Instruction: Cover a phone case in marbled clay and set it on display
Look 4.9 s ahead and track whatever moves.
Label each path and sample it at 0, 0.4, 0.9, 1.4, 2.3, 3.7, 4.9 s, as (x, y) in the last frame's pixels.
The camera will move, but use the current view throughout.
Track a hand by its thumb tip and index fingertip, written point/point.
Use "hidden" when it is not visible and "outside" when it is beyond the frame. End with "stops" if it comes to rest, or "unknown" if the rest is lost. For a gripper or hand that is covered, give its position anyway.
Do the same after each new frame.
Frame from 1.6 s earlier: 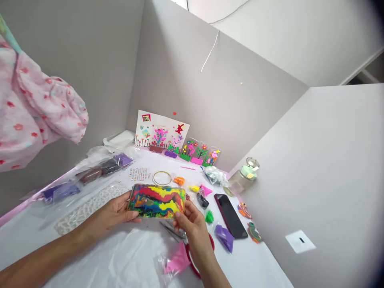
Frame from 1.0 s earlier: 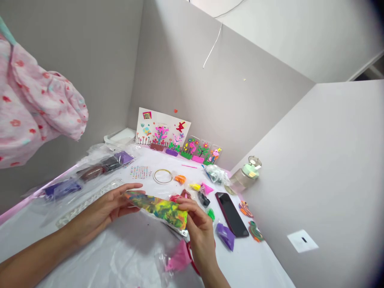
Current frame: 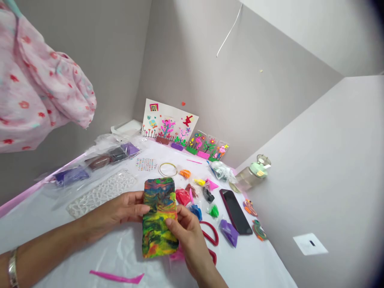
marbled clay-covered phone case: (160, 218) (156, 221) (155, 224) (152, 226) (153, 228) (147, 245) (153, 249)
left hand: (154, 206)/(165, 199) (156, 217)/(165, 209) (157, 222)/(165, 216) (157, 222)/(164, 217) (157, 222)/(163, 218) (157, 224)/(164, 219) (156, 219)/(154, 220)
right hand: (166, 218)/(164, 215) (161, 221)/(156, 214) (155, 224)/(152, 216) (152, 226)/(149, 220) (158, 221)/(154, 217) (159, 223)/(154, 212) (158, 222)/(155, 217)

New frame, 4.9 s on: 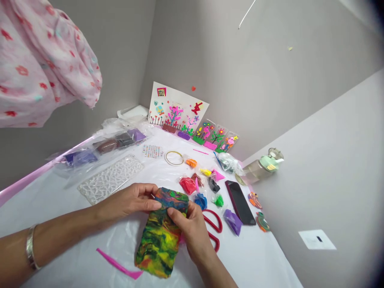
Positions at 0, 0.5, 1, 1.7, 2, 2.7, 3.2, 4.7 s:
marbled clay-covered phone case: (161, 232) (163, 229) (159, 232) (158, 227) (157, 223) (158, 217) (159, 215) (160, 200)
left hand: (164, 205)/(162, 205) (164, 204)/(160, 204) (163, 205)/(153, 205) (163, 214)/(171, 208) (165, 214)/(172, 207) (164, 213)/(171, 211) (165, 213)/(171, 211) (165, 211)/(170, 208)
right hand: (166, 207)/(162, 202) (169, 206)/(165, 199) (163, 212)/(158, 205) (162, 215)/(157, 203) (162, 214)/(156, 204) (160, 214)/(156, 211) (160, 214)/(157, 211) (165, 209)/(157, 202)

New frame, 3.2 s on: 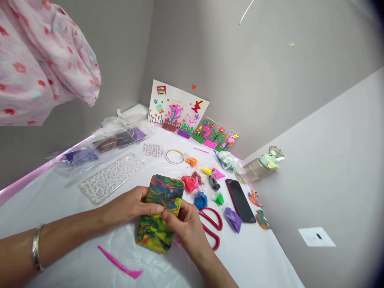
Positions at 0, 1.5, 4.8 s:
marbled clay-covered phone case: (160, 213) (161, 198) hidden
right hand: (161, 212)/(158, 209) (166, 207)/(157, 201) (189, 182)/(184, 191)

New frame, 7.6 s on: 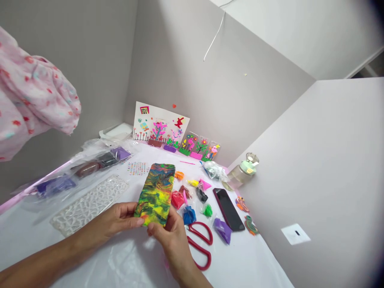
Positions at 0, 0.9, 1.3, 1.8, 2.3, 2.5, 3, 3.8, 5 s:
marbled clay-covered phone case: (155, 195) (157, 191) (158, 191) (158, 191) (155, 193) (154, 200) (144, 224) (150, 212) (143, 132)
left hand: (149, 219)/(156, 215) (147, 212)/(151, 214) (147, 217)/(151, 219) (146, 216)/(147, 219) (145, 211)/(150, 211) (134, 185)/(139, 185) (135, 181)/(142, 182) unknown
right hand: (146, 224)/(149, 211) (148, 221)/(151, 211) (150, 220)/(152, 211) (152, 216)/(155, 210) (155, 215)/(155, 206) (162, 214)/(157, 206) (176, 202)/(167, 210) (192, 193)/(173, 197) (188, 190)/(168, 202)

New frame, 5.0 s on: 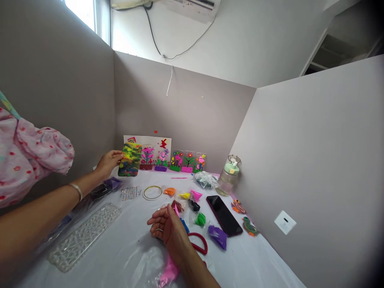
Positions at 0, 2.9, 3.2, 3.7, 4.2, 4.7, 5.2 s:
plain clear phone case: hidden hidden (115, 146) (150, 216) (153, 222) (144, 224) (115, 232)
left hand: (127, 152)/(126, 153) (112, 162)/(111, 160) (117, 151)/(118, 152) (148, 218)/(145, 218) (138, 229)/(147, 230) (137, 231)/(139, 236) (127, 203)/(123, 198)
right hand: (170, 200)/(154, 216) (163, 205)/(149, 220) (163, 206)/(149, 220) (158, 211)/(144, 213) (160, 210)/(153, 213) (158, 211)/(151, 215) (142, 228)/(146, 224)

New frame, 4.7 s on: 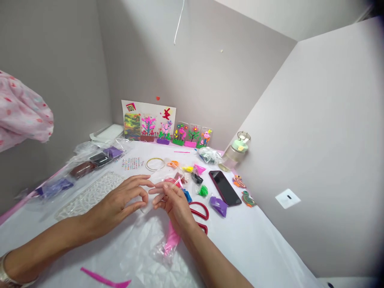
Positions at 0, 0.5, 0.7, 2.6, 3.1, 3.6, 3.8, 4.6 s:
plain clear phone case: (150, 196) (116, 204) stops
pink plastic sculpting tool: (105, 280) (105, 280) (105, 280) (130, 232) (145, 220) stops
bag of red clay: (171, 182) (171, 182) (171, 182) (171, 182) (171, 182) (171, 182) (171, 182) (157, 198)
left hand: (143, 200)/(144, 204) (129, 174)/(125, 168) (132, 177)/(128, 173) (142, 224)/(132, 230) (154, 223)/(159, 211) (141, 250)/(153, 246) (150, 244)/(164, 231) (141, 195)/(144, 195)
right hand: (164, 184)/(156, 186) (147, 198)/(151, 193) (158, 189)/(157, 193) (220, 273)/outside unknown

